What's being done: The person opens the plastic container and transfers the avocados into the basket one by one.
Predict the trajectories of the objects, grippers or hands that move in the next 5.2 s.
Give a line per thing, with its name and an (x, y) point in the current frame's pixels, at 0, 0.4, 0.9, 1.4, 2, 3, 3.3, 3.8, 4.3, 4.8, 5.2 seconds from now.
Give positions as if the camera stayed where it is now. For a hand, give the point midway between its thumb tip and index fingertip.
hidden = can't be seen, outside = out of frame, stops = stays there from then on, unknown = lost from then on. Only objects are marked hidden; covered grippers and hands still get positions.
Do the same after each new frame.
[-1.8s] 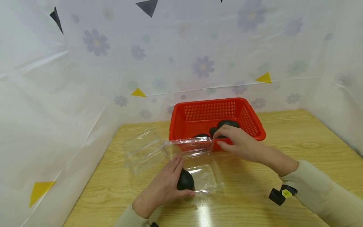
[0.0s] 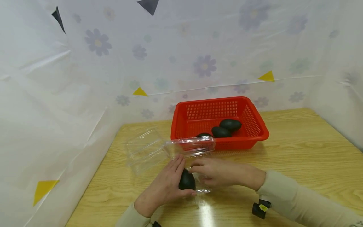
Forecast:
dark green avocado: (187, 180) (188, 180) (192, 180) (201, 179) (201, 178) (207, 169) (211, 167) (219, 162) (225, 156) (231, 148) (232, 140)
right hand: (196, 177) (190, 181) (191, 182) (196, 181) (197, 178) (201, 170) (206, 168) (214, 163) (220, 156) (225, 148) (227, 142)

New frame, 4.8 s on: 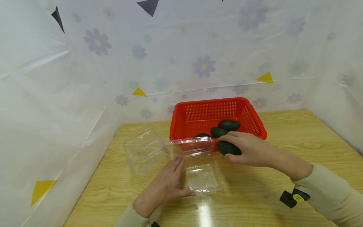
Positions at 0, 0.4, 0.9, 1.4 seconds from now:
dark green avocado: (229, 148) (230, 141) (230, 131) (230, 124)
right hand: (224, 149) (225, 142) (226, 132) (226, 125)

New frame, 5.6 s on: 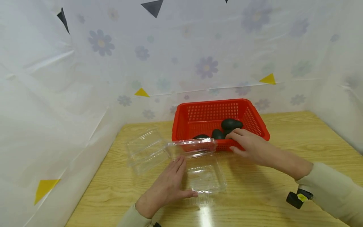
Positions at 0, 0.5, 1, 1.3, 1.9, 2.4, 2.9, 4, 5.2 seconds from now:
clear plastic clamshell container: hidden hidden hidden hidden (196, 167) (196, 167) (203, 167) (220, 167) (245, 167)
right hand: (230, 146) (227, 159) (219, 176) (210, 177) (205, 173) (207, 174) (214, 175) (232, 178) (257, 178)

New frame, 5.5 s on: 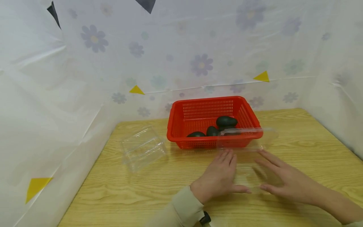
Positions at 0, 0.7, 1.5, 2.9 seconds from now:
clear plastic clamshell container: (247, 163) (264, 164) (280, 163) (294, 157)
left hand: (245, 172) (260, 171) (277, 171) (295, 173)
right hand: (258, 173) (271, 166) (285, 162) (308, 160)

